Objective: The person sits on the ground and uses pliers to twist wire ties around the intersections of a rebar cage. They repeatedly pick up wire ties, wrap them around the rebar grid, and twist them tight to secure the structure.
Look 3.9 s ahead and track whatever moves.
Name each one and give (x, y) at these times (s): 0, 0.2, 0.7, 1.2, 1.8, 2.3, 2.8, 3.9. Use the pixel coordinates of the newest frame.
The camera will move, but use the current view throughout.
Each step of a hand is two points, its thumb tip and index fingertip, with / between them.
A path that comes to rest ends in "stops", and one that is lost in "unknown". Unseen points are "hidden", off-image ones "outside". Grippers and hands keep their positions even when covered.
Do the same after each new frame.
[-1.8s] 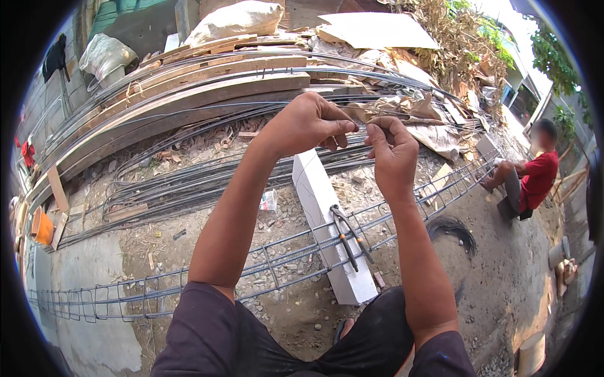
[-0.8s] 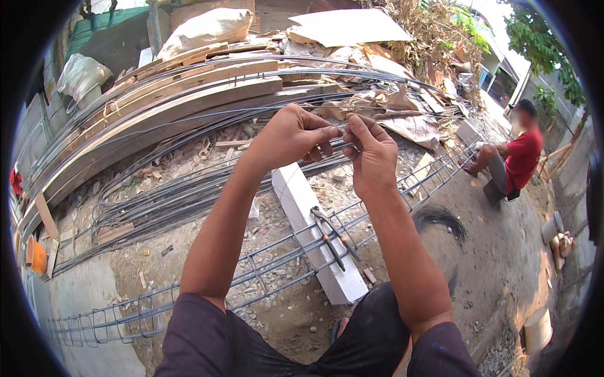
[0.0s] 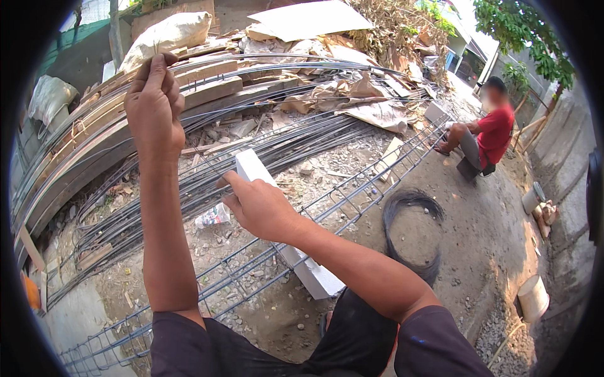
thin metal tie wire: (196, 141) (179, 146) (158, 166) (120, 212) (120, 219) (198, 142) (219, 126) (171, 195)
left hand: (159, 57)/(176, 56) (100, 94)/(112, 85) (77, 127)/(85, 119) (45, 174)/(46, 167) (51, 175)/(54, 171) (161, 104)/(176, 111) (181, 86)/(194, 94) (137, 106)/(137, 121)
right hand: (226, 204)/(230, 182) (240, 178)/(247, 177) (238, 185)/(238, 185) (194, 244)/(186, 241) (198, 253)/(190, 240) (225, 170)/(227, 174) (254, 146)/(251, 156) (184, 223)/(187, 230)

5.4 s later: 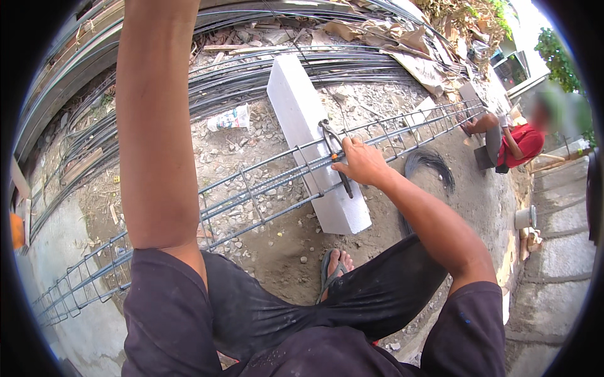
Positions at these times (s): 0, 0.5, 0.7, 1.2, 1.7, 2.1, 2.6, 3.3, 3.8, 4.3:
black pliers with orange bands: (337, 155) (359, 143) (372, 145) (369, 154) stops
thin metal tie wire: hidden hidden hidden (371, 73) (369, 40) (369, 39) (362, 42) (352, 46) (373, 36) (366, 27)
right hand: (334, 166)/(348, 150) (353, 147)/(361, 137) (367, 147)/(373, 139) (393, 41)/(368, 28) (405, 69)/(395, 57) (393, 63)/(389, 50) (396, 70)/(381, 53) (400, 69)/(386, 53) (395, 64)/(385, 45) (386, 66)/(376, 41)

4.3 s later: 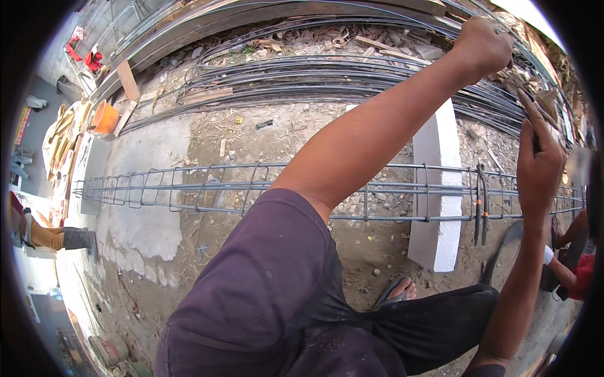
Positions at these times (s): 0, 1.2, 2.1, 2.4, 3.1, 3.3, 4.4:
thin metal tie wire: (517, 75) (426, 175) (426, 167) (430, 163) (418, 153) (423, 141) (430, 152)
left hand: (506, 59)/(503, 54) (425, 154)/(398, 160) (427, 161)/(421, 160) (426, 164)/(422, 160) (420, 160)/(415, 160) stops
right hand: (528, 122)/(524, 94) (447, 201)/(434, 196) (443, 186)/(440, 186) (449, 171)/(447, 170) (427, 149)/(425, 145) (432, 137)/(433, 130) (432, 176)/(429, 167)

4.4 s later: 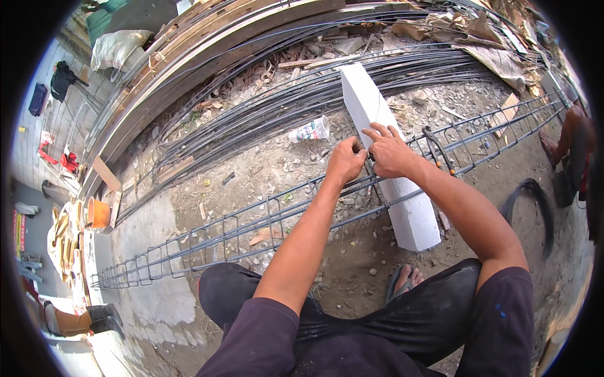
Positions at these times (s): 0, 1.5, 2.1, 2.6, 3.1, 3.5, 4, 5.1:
black pliers with orange bands: (438, 154) (438, 154) (438, 154) (438, 154) (438, 154) (438, 154) (438, 154) (457, 153)
thin metal tie wire: (370, 141) (388, 157) (394, 161) (388, 142) (360, 126) (369, 151) (363, 125) (374, 129)
left hand: (366, 151)/(358, 152) (378, 149)/(373, 148) (374, 149)/(369, 148) (376, 163)/(368, 155) (370, 154)/(364, 155) (372, 154)/(367, 155) (369, 156)/(362, 158) (369, 161)/(363, 155)
right hand: (381, 163)/(377, 155) (394, 170)/(399, 162) (416, 178)/(423, 176) (408, 120)/(414, 124) (352, 100)/(341, 95) (388, 143)/(390, 142) (410, 53)/(410, 49) (458, 154)/(455, 160)

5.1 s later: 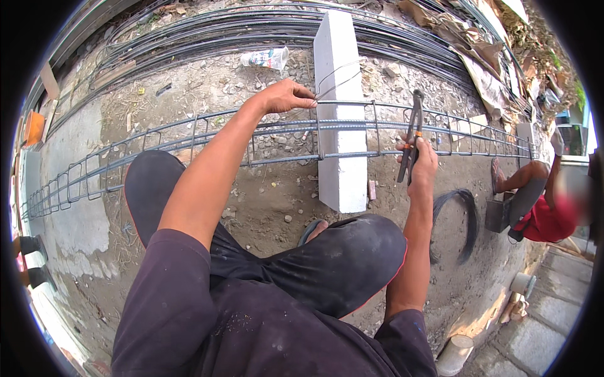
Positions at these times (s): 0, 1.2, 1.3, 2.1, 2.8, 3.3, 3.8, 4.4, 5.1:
black pliers with orange bands: (412, 135) (347, 74) (344, 75) (349, 84) (357, 86) (350, 78) (353, 79) (354, 81) (359, 83)
thin metal tie wire: (335, 77) (324, 97) (324, 91) (323, 100) (327, 102) (325, 99) (326, 98) stops
left hand: (318, 106)/(312, 98) (308, 111)/(311, 111) (312, 111)/(316, 108) (306, 110)/(313, 109) stops
right hand: (413, 137)/(407, 140) (373, 60)/(357, 57) (369, 67)/(362, 59) (370, 69)/(369, 74) (374, 77)/(381, 74) (372, 60)/(370, 66) (370, 72)/(375, 69) (372, 73)/(370, 71) (377, 80)/(381, 76)

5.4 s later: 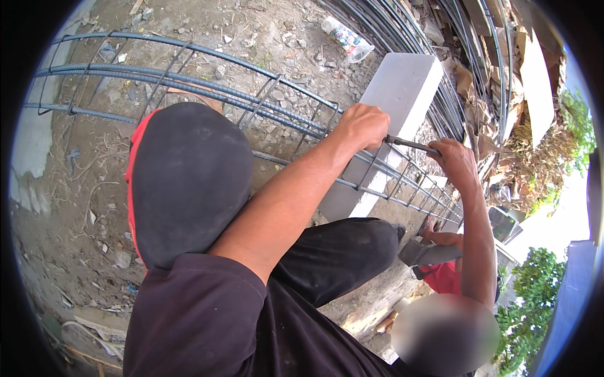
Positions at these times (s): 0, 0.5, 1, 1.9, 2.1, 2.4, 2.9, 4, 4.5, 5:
black pliers with orange bands: (417, 145) (421, 142) (419, 152) (419, 149) (421, 152) (421, 137) (420, 150) (406, 173) (392, 176) (392, 176)
thin metal tie wire: (387, 138) (388, 137) (389, 139) (388, 139) (388, 140) (387, 137) (383, 136) (419, 121) hidden hidden
left hand: (363, 134)/(367, 136) (365, 136)/(368, 135) (367, 135)/(371, 135) (366, 134)/(370, 134) (367, 134)/(370, 135) (368, 133)/(371, 133) (366, 134)/(373, 131) (433, 116)/(417, 101) (554, 141)/(538, 142) (573, 232)/(550, 223)
right hand: (430, 154)/(433, 151) (436, 148)/(441, 129) (430, 157)/(438, 161) (428, 160)/(447, 168) (434, 165)/(446, 159) (435, 146)/(443, 137) (430, 158)/(440, 147) (417, 188)/(400, 154) (435, 198)/(449, 184) (498, 263)/(503, 237)

